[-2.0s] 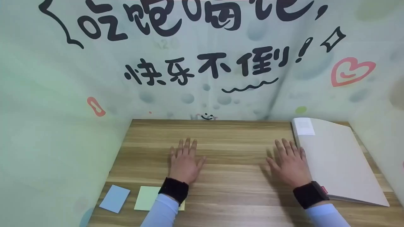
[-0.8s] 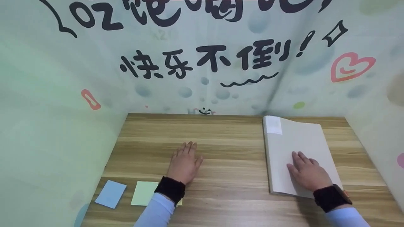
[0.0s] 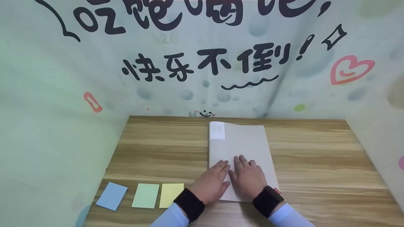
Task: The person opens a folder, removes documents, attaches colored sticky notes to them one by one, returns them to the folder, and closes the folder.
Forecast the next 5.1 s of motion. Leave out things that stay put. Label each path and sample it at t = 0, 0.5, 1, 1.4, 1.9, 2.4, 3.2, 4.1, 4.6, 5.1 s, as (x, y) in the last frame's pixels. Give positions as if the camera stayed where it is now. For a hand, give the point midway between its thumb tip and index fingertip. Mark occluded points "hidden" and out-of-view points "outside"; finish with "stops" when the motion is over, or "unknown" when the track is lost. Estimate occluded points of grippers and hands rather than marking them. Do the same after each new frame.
beige folder: (240, 161) (230, 162) (231, 162) (233, 163) (234, 161) (234, 156) (205, 162) (202, 156) stops
left hand: (227, 169) (228, 179) (229, 183) (228, 184) (227, 181) (224, 171) (182, 152) (180, 156) (211, 164) (216, 170)
right hand: (232, 159) (235, 159) (259, 155) (268, 152) (250, 169) (248, 176) (250, 172) (253, 169) (256, 167) (243, 166)

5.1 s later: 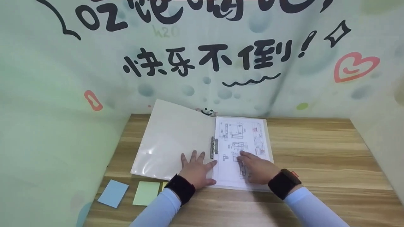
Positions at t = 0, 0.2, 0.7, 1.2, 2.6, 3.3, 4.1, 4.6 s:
stack of technical drawings: (241, 152) (241, 152) (241, 152) (241, 152) (241, 148) (247, 149) (250, 149) (251, 149)
right hand: (243, 163) (226, 159) (219, 153) (221, 148) (257, 150) (268, 141) (269, 143) (267, 145)

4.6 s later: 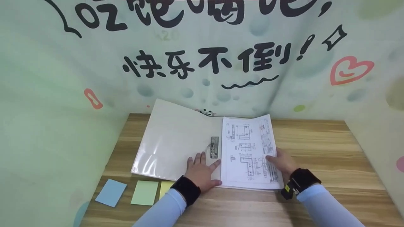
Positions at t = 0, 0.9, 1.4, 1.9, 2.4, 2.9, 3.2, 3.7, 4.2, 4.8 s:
beige folder: (204, 149) (204, 149) (207, 148) (231, 145) (244, 145) (242, 148) (224, 142) (189, 139) (161, 138) (152, 137)
stack of technical drawings: (249, 152) (250, 152) (250, 152) (261, 154) (255, 186) (279, 151) (269, 153) (263, 154) (259, 161) (253, 173)
left hand: (220, 166) (154, 131) (167, 122) (208, 142) (216, 150) (212, 151) (195, 148) (158, 143) (129, 142) (118, 142)
right hand: (265, 148) (266, 149) (266, 148) (267, 150) (269, 145) (274, 150) (281, 150) (281, 150) (277, 156) (272, 167)

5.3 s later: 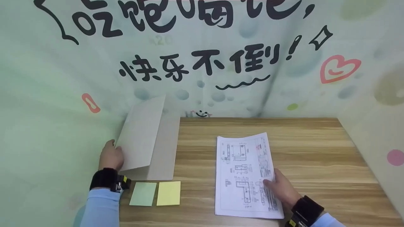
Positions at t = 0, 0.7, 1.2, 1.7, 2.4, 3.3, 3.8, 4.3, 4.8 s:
stack of technical drawings: (246, 175) (243, 180) (244, 182) stops
yellow sticky note pad: (169, 193) (169, 193) (169, 193) (169, 193) (169, 193) (175, 191) (184, 189) (206, 181) (227, 194)
left hand: (115, 138) (210, 163) (221, 180) (221, 180) (214, 176) (171, 186) (183, 181) (210, 169) (229, 178)
right hand: (264, 171) (261, 174) (263, 179) (265, 180) (251, 181) stops

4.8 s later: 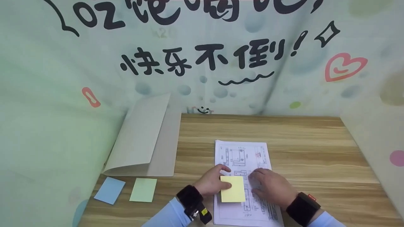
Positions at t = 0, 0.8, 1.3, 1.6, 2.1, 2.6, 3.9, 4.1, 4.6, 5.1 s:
yellow sticky note pad: (232, 189) (240, 180) (242, 180) (244, 184) (238, 192) (240, 192) (200, 196) (205, 182) stops
single yellow sticky note: hidden hidden hidden (238, 177) (239, 175) (241, 172) (243, 158) (235, 160) (231, 169) (227, 173)
left hand: (230, 174) (231, 169) (231, 169) (233, 173) (228, 178) (228, 179) (187, 178) (197, 174) (215, 177) (216, 176)
right hand: (249, 178) (236, 183) (238, 182) (239, 172) (241, 168) (244, 165) (244, 153) (238, 157) (232, 169) (226, 164)

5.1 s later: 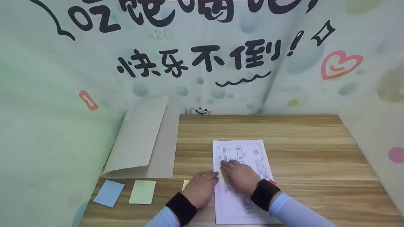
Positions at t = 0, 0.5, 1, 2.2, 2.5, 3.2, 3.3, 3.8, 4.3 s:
green sticky note pad: (142, 192) (142, 192) (142, 192) (142, 192) (146, 191) (154, 189) (155, 187) (166, 178) (201, 175)
left hand: (214, 178) (216, 178) (217, 182) (188, 171) (150, 173) (148, 178) (149, 178) (161, 166) (195, 164)
right hand: (223, 165) (229, 166) (241, 167) unknown

